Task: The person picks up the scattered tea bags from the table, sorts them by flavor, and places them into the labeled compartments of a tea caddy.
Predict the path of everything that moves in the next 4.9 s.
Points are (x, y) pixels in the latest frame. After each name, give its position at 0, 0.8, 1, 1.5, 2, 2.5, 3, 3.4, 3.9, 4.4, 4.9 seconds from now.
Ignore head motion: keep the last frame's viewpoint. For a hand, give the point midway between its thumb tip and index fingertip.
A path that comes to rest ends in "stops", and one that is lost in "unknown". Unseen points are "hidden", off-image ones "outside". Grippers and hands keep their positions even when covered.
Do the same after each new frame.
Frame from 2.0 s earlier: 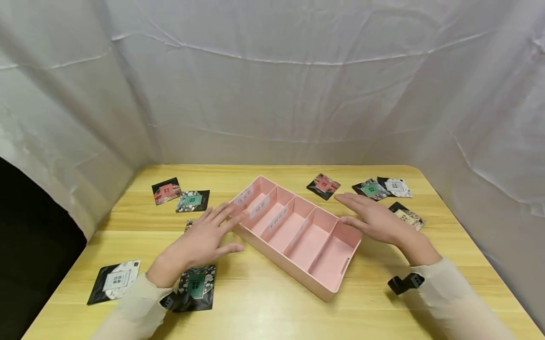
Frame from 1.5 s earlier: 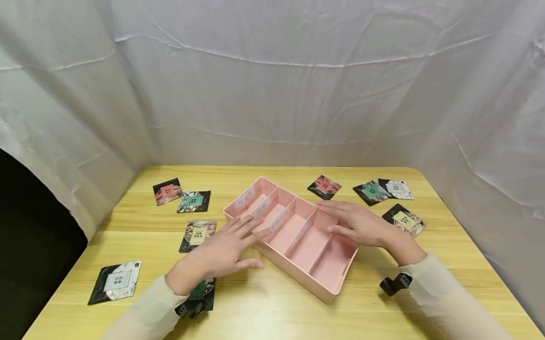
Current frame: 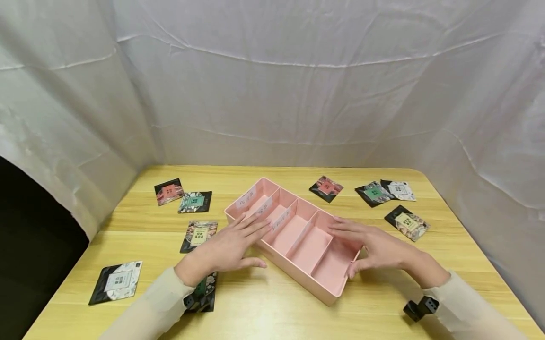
pink tea caddy with labeled compartments: (292, 236) (288, 228) (286, 225) (281, 222) (282, 222) (289, 221) (294, 220) stops
left hand: (271, 244) (280, 244) (284, 247) (293, 255) (296, 257) (288, 255) (280, 251) (276, 248) (272, 248) unknown
right hand: (339, 252) (330, 248) (324, 244) (314, 240) (319, 234) (325, 244) (327, 248) (328, 253) (322, 226) (317, 219) (317, 221)

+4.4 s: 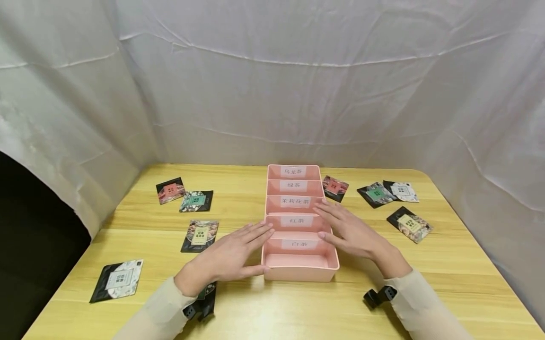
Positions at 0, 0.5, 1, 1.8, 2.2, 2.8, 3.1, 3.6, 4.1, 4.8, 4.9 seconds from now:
green and black floral tea bag: (198, 290) (198, 290) (198, 290) (198, 290) (198, 290) (198, 290) (198, 290) (200, 288) (211, 274) (225, 244) (227, 242)

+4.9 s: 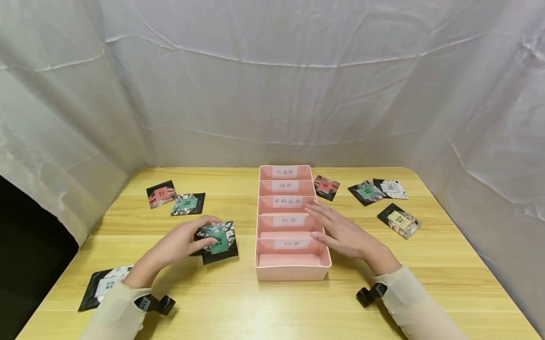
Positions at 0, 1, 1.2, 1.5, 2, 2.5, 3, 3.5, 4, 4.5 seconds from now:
green and black floral tea bag: (219, 243) (236, 210) (244, 202) (256, 192) (273, 189) (283, 197) (289, 206) stops
left hand: (221, 231) (237, 199) (245, 191) (259, 183) (275, 180) (286, 188) (291, 197) (294, 203) stops

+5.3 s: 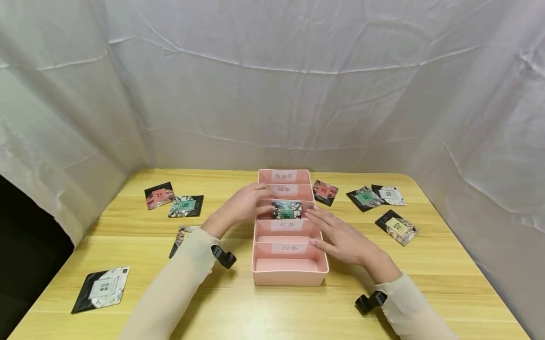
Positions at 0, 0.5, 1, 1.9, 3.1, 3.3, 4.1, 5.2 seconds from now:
yellow and black floral tea bag: (186, 241) (186, 241) (186, 241) (186, 241) (189, 242) (189, 241) (192, 238) (205, 215)
left hand: (278, 203) (259, 203) (237, 208) (208, 223) (198, 231) (197, 232) (198, 227) (211, 202)

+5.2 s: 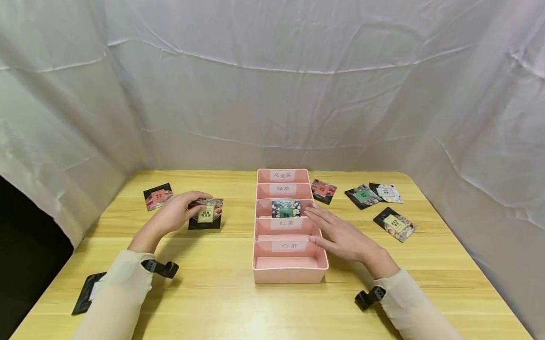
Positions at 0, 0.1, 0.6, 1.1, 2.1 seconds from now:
yellow and black floral tea bag: (205, 213) (208, 210) (225, 193) (242, 180) (264, 168)
left hand: (211, 202) (213, 199) (229, 182) (245, 168) (265, 157)

